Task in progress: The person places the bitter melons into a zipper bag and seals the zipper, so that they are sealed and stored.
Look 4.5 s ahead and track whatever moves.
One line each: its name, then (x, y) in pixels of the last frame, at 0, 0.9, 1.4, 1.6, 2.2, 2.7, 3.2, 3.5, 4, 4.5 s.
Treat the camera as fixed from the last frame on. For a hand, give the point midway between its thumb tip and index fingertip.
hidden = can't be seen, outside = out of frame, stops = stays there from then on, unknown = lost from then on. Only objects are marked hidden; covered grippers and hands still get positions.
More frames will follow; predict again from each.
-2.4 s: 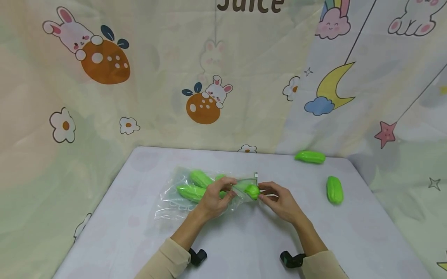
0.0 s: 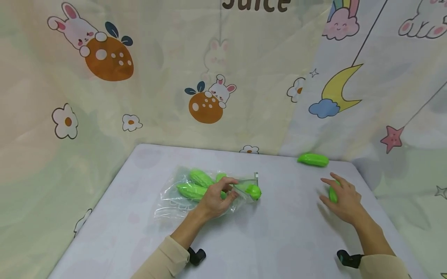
green bitter melon: (335, 192) (334, 193) (334, 193) (335, 194) (336, 195) (335, 194) (333, 189) (327, 185) (317, 179) (305, 178)
left hand: (240, 190) (241, 196) (240, 207) (241, 217) (234, 223) (231, 211) (232, 203) (232, 200) (236, 197) (236, 193)
right hand: (324, 190) (328, 192) (328, 193) (329, 194) (334, 197) (334, 197) (332, 193) (327, 189) (315, 187) (305, 185)

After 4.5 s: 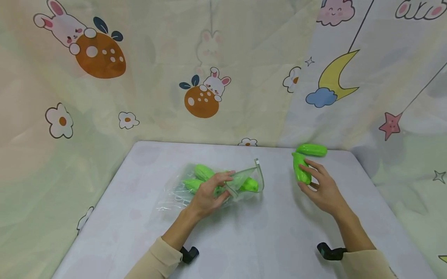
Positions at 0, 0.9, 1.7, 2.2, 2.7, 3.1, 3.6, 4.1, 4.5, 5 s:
green bitter melon: (302, 169) (277, 177) (264, 179) (258, 177) (257, 174) (255, 177) (251, 178) (253, 179) (251, 177) (249, 178)
green bitter melon: (245, 184) (241, 183) (241, 184) (240, 186) (240, 185) (239, 186) (237, 189) stops
left hand: (233, 186) (232, 183) (231, 179) (232, 180) (233, 180) (235, 180) (233, 180) (232, 181) (229, 179) (227, 179)
right hand: (302, 176) (284, 182) (273, 179) (269, 177) (268, 175) (266, 180) (265, 178) (268, 174) (278, 167) (292, 159)

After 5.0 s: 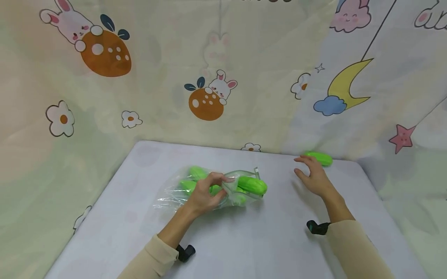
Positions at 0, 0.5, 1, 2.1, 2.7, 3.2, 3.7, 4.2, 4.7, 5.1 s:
green bitter melon: (318, 159) (318, 158) (315, 159) (312, 165) (308, 170) (306, 176) (301, 184) (293, 187) (281, 189) (279, 196)
right hand: (297, 167) (301, 164) (311, 162) (311, 167) (307, 172) (304, 177) (300, 185) (295, 189) (287, 193) (285, 200)

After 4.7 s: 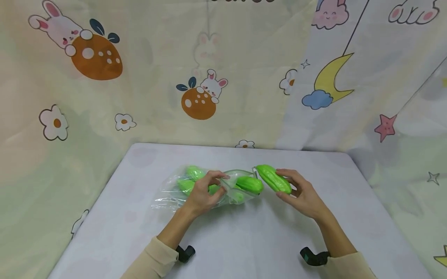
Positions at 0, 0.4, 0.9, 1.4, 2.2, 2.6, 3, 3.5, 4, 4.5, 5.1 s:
clear plastic zipper bag: (204, 190) (203, 190) (204, 191) (206, 192) (206, 192) (206, 191) (207, 192) (211, 194) (213, 195) (217, 197) (218, 199)
green bitter melon: (249, 184) (247, 185) (245, 186) (248, 187) (242, 188) (240, 187) (240, 187) (243, 186) (246, 185) (251, 186) (252, 187)
green bitter melon: (273, 180) (270, 186) (264, 194) (255, 197) (246, 201) (246, 200) (244, 201) (247, 202) (250, 204) stops
left hand: (227, 183) (227, 185) (229, 187) (232, 191) (233, 193) (235, 192) (239, 193) (242, 194) (247, 197) (252, 199) (262, 173)
right hand: (279, 184) (278, 191) (273, 197) (264, 201) (257, 203) (260, 203) (259, 204) (263, 210) (259, 219) (259, 223) (262, 226)

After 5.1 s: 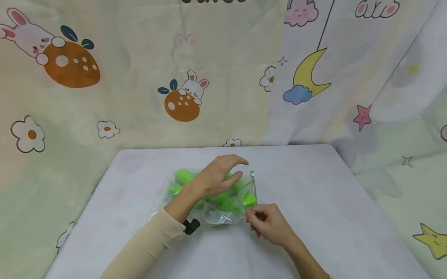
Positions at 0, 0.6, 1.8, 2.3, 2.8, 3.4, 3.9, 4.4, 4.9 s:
clear plastic zipper bag: (204, 198) (203, 200) (202, 199) (209, 200) (212, 201) (220, 205) stops
green bitter melon: (237, 184) hidden (223, 175) (211, 173) (211, 175) (224, 179) (226, 180) (230, 185) (231, 186)
green bitter melon: (238, 203) (240, 208) (231, 196) (230, 193) (232, 196) (244, 203) (245, 203) (247, 208) (247, 209)
green bitter melon: hidden hidden hidden (206, 189) (208, 192) (219, 195) (220, 195) (223, 199) (225, 198)
left hand: (246, 169) (255, 175) (231, 159) (219, 150) (217, 147) (232, 152) (234, 153) (239, 155) (239, 156)
right hand: (249, 221) (248, 230) (253, 228) (264, 221) (271, 219) (282, 223) (268, 190) (255, 166) (246, 159)

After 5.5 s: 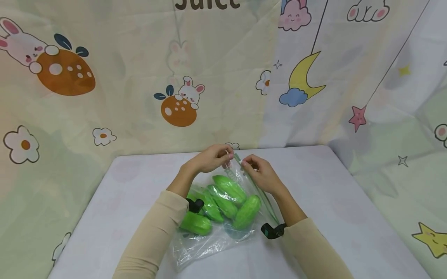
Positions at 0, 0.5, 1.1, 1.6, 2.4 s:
clear plastic zipper bag: (222, 211) (221, 208) (220, 206) (218, 200) (222, 205)
green bitter melon: (229, 189) (225, 185) (224, 182) (221, 179) (230, 182)
green bitter melon: (247, 212) (245, 207) (244, 203) (241, 198) (246, 200)
green bitter melon: (223, 202) (220, 199) (220, 196) (218, 193) (225, 194)
left hand: (234, 159) (227, 154) (224, 150) (221, 147) (218, 159)
right hand: (243, 165) (249, 176) (267, 197) (279, 209) (282, 205)

